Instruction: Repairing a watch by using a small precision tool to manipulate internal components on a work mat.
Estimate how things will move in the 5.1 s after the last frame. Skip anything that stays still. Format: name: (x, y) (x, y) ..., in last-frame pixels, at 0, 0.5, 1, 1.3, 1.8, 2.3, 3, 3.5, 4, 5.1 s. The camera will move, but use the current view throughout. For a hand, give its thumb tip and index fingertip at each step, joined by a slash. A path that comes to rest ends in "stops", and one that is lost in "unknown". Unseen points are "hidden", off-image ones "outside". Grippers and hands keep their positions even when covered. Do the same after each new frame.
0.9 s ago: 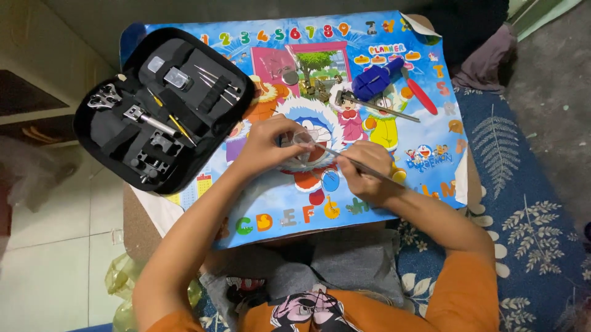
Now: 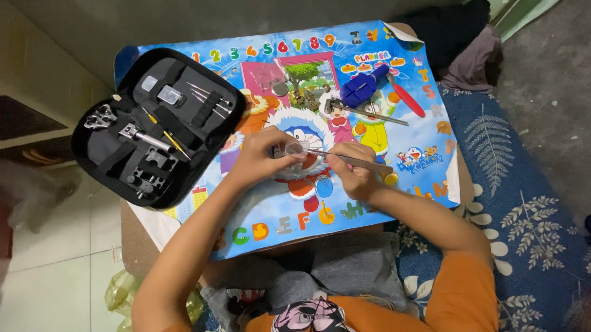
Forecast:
metal tweezers: (355, 161) (355, 162) (357, 162) (364, 172) (338, 179) (331, 178) (339, 176) (339, 178) (337, 181) (364, 161)
right hand: (330, 151)/(325, 163) (332, 154)/(329, 166) (332, 154)/(334, 168) (331, 169)/(352, 179) (316, 179)/(341, 183) (314, 178)/(336, 182) (320, 177)/(331, 183) (318, 176)/(327, 183) (315, 182)/(325, 185) (334, 153)/(329, 168)

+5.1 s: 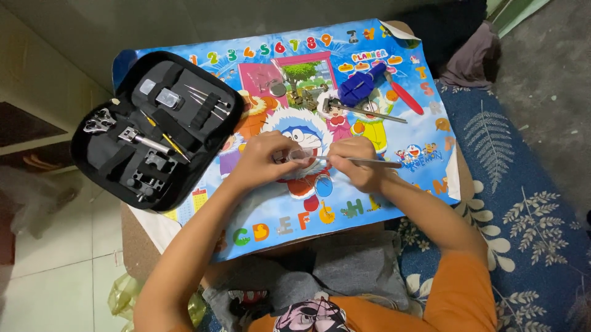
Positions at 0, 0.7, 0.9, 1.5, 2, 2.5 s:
metal tweezers: (361, 161) (357, 174) (344, 182) (338, 187) (341, 185) (371, 159)
right hand: (332, 154)/(327, 168) (324, 175)/(332, 182) (317, 180)/(330, 184) (313, 185)/(331, 189) (316, 183)/(328, 189) (338, 164)/(342, 181)

